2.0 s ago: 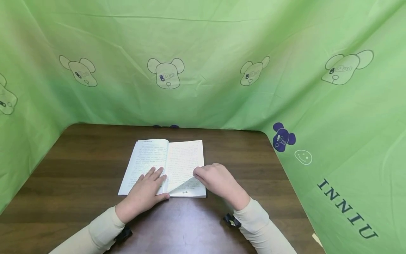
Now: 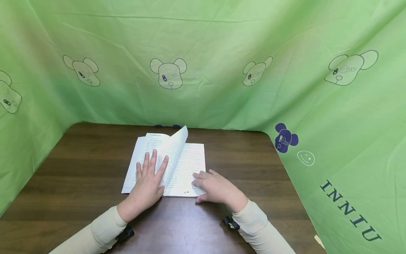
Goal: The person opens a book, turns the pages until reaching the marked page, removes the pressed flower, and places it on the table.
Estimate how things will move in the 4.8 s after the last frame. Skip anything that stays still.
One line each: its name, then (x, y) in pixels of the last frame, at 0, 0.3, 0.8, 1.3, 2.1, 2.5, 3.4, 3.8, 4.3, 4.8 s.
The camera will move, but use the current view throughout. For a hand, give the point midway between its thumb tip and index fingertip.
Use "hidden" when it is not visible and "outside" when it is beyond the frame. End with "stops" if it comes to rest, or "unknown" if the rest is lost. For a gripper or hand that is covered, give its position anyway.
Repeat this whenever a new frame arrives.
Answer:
left hand: (176, 173) (176, 176) (178, 180) (176, 181) (179, 183) (179, 184) (176, 173) (173, 170) (175, 174) (178, 181)
right hand: (205, 193) (206, 193) (206, 191) (206, 191) (210, 180) (204, 174) (211, 170) (209, 184) (206, 193) (206, 192)

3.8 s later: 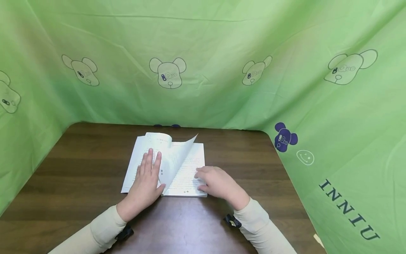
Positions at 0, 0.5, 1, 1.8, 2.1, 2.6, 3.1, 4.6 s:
left hand: (173, 170) (175, 174) (178, 181) (177, 183) (177, 185) (178, 185) (178, 186) (172, 170)
right hand: (208, 183) (205, 192) (206, 191) (207, 191) (211, 192) (214, 190) (210, 183) (203, 191)

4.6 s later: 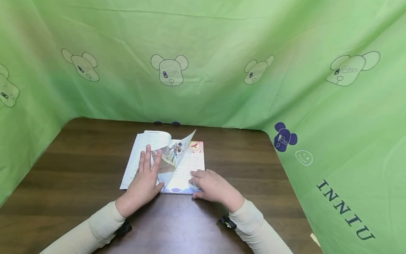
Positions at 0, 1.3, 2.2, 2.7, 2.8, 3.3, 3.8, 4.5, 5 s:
left hand: (172, 168) (178, 176) (176, 180) (179, 181) (178, 182) (178, 179) (174, 167) (173, 171) (176, 179)
right hand: (202, 189) (205, 189) (210, 191) (209, 180) (207, 177) (204, 168) (205, 171) (204, 187) (204, 188)

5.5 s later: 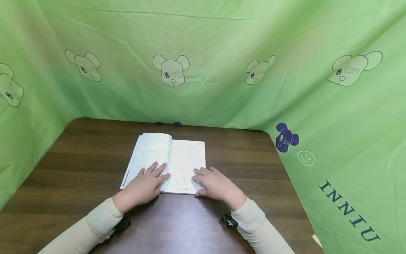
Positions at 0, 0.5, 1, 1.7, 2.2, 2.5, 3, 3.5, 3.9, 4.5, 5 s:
left hand: (175, 180) (175, 180) (175, 180) (177, 181) (181, 185) (180, 184) (177, 173) (172, 167) (174, 168) (178, 176) (175, 179)
right hand: (205, 187) (206, 188) (206, 187) (214, 190) (209, 177) (206, 174) (209, 167) (209, 178) (207, 188) stops

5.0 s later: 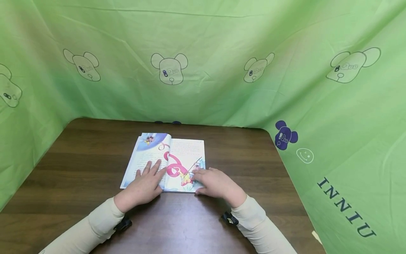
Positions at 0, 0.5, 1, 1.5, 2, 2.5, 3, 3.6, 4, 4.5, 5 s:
left hand: (174, 177) (176, 177) (176, 177) (178, 178) (178, 178) (175, 169) (173, 166) (176, 171) (177, 177) stops
right hand: (205, 187) (206, 185) (213, 185) (212, 175) (205, 168) (204, 164) (204, 183) (206, 186) (206, 186) (207, 186) (209, 185)

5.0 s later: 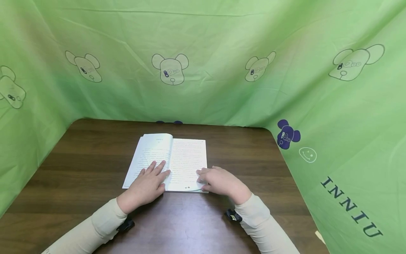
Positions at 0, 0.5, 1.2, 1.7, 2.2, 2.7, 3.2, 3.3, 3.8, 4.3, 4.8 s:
left hand: (177, 177) (177, 177) (181, 180) (180, 178) (174, 166) (176, 169) (176, 171) (177, 172) (177, 174) (180, 177) (180, 178)
right hand: (211, 186) (215, 184) (209, 173) (208, 163) (209, 172) (209, 187) (210, 186) (210, 187) (215, 186) (212, 181) (211, 176)

